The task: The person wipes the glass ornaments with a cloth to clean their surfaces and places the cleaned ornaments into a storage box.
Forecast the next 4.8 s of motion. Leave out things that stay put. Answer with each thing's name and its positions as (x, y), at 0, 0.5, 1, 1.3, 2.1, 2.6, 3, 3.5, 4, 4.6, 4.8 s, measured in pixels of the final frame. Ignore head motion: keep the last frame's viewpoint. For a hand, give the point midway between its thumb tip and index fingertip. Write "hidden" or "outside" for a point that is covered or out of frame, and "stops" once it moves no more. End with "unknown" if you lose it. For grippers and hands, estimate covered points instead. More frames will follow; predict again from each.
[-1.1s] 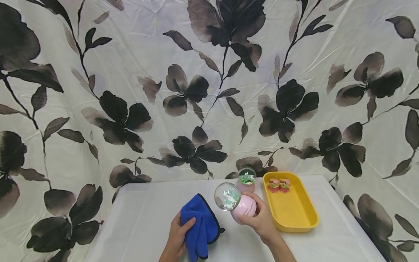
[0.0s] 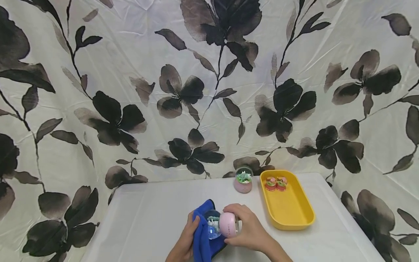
blue cleaning cloth: (203, 234) (203, 237) (203, 233) (203, 236) (206, 232) (206, 235) (205, 238) (208, 234) (205, 226) (201, 218) (200, 217)
glass snow globe with pink base: (220, 224) (221, 223) (221, 225) (219, 229) (224, 223) (227, 228) (223, 232) (227, 227) (224, 220) (217, 215) (216, 212)
left hand: (194, 210) (200, 213) (206, 217) (205, 221) (213, 222) (206, 216) (204, 218) (212, 219) (207, 213) (198, 202) (198, 200)
right hand: (218, 223) (219, 220) (219, 231) (224, 237) (224, 217) (225, 216) (217, 235) (222, 233) (222, 215) (217, 215) (214, 215)

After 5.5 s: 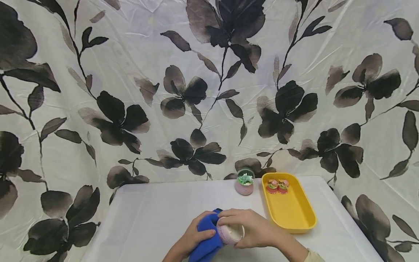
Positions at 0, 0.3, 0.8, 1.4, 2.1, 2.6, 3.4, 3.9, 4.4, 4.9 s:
blue cleaning cloth: (208, 236) (208, 233) (208, 225) (207, 225) (209, 233) (209, 229) (207, 224) (210, 233) (206, 225) (210, 223)
glass snow globe with pink base: (227, 231) (227, 225) (226, 226) (222, 221) (229, 222) (229, 218) (223, 219) (230, 226) (226, 220) (224, 215)
left hand: (211, 220) (212, 219) (209, 210) (206, 206) (213, 216) (210, 214) (206, 207) (214, 219) (207, 209) (205, 204)
right hand: (219, 236) (224, 220) (225, 219) (219, 220) (222, 224) (226, 211) (221, 217) (222, 228) (227, 212) (224, 215)

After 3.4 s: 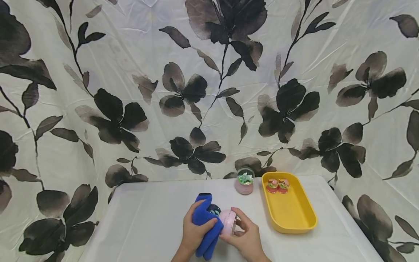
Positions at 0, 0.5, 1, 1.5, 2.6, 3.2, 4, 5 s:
blue cleaning cloth: (206, 225) (209, 234) (206, 226) (209, 223) (202, 226) (209, 227) (207, 233) (209, 236)
glass snow globe with pink base: (223, 220) (229, 227) (226, 220) (224, 216) (222, 220) (227, 222) (229, 229) (231, 229)
left hand: (205, 207) (214, 220) (206, 210) (205, 204) (201, 204) (210, 209) (210, 219) (213, 218)
right hand: (220, 218) (221, 229) (227, 212) (223, 215) (224, 214) (221, 219) (227, 218) (220, 234)

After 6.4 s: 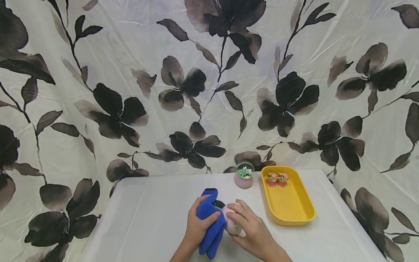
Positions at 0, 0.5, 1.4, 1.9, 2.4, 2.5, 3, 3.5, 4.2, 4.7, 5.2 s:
blue cleaning cloth: (211, 222) (208, 221) (209, 223) (208, 222) (205, 222) (205, 223) (202, 228) (208, 225) (206, 227) (203, 228) (209, 225)
left hand: (210, 202) (205, 200) (208, 201) (206, 200) (199, 200) (199, 199) (201, 204) (208, 205) (207, 207) (206, 207) (215, 217)
right hand: (222, 223) (225, 212) (221, 210) (222, 210) (228, 203) (228, 204) (223, 212) (222, 219) (219, 213) (220, 218) (224, 211)

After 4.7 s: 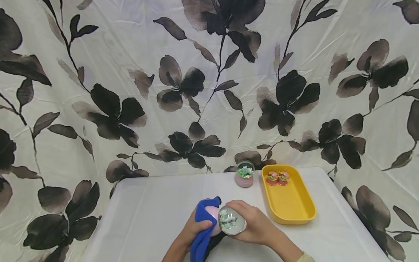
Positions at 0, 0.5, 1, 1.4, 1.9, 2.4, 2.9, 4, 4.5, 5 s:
blue cleaning cloth: (204, 229) (210, 226) (203, 231) (206, 231) (213, 229) (210, 233) (208, 234) (206, 231) (211, 230) (210, 230)
left hand: (206, 208) (215, 218) (209, 217) (214, 221) (214, 215) (214, 218) (215, 217) (211, 219) (217, 221) (215, 223)
right hand: (221, 219) (224, 211) (223, 217) (225, 218) (223, 214) (223, 213) (225, 219) (224, 219) (226, 220) (223, 215)

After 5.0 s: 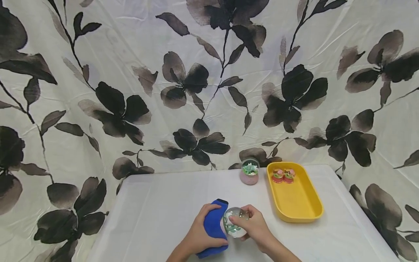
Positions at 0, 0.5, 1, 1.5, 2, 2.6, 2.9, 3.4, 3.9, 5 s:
glass snow globe with pink base: (233, 223) (233, 221) (235, 223) (235, 222) (235, 226) (237, 214) (245, 209) (274, 191) (286, 182) (285, 184)
left hand: (219, 220) (214, 216) (219, 217) (218, 221) (217, 223) (214, 214) (206, 212) (207, 213) (207, 215) (210, 216)
right hand: (227, 212) (230, 212) (230, 221) (227, 216) (227, 221) (232, 204) (241, 199) (270, 181) (280, 173) (278, 173)

